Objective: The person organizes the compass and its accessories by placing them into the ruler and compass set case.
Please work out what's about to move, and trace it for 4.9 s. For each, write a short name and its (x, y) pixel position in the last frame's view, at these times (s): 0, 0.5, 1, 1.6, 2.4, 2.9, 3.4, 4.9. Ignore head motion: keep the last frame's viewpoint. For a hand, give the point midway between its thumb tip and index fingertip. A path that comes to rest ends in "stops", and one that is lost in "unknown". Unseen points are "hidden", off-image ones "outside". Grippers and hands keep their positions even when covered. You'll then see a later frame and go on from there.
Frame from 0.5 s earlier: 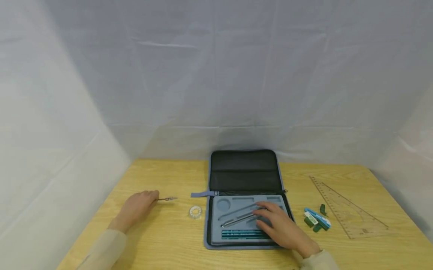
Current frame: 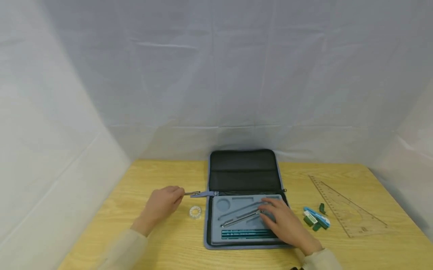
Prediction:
silver metal divider compass: (184, 194) (217, 197) (239, 205) (246, 207) (247, 207) (247, 207) (250, 206) (243, 206)
left hand: (178, 195) (210, 197) (235, 204) (240, 205) (236, 207) (235, 207) (237, 206) (226, 208)
right hand: (252, 210) (257, 208) (262, 208) (266, 210) stops

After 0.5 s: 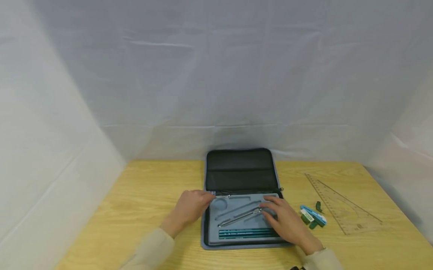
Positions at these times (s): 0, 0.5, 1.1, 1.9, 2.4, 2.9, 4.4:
silver metal divider compass: (214, 197) (236, 205) (243, 206) (244, 206) (244, 206) (246, 205) (240, 205)
left hand: (207, 196) (232, 203) (237, 204) (233, 206) (232, 206) (234, 205) (223, 207)
right hand: (254, 207) (259, 207) (264, 209) stops

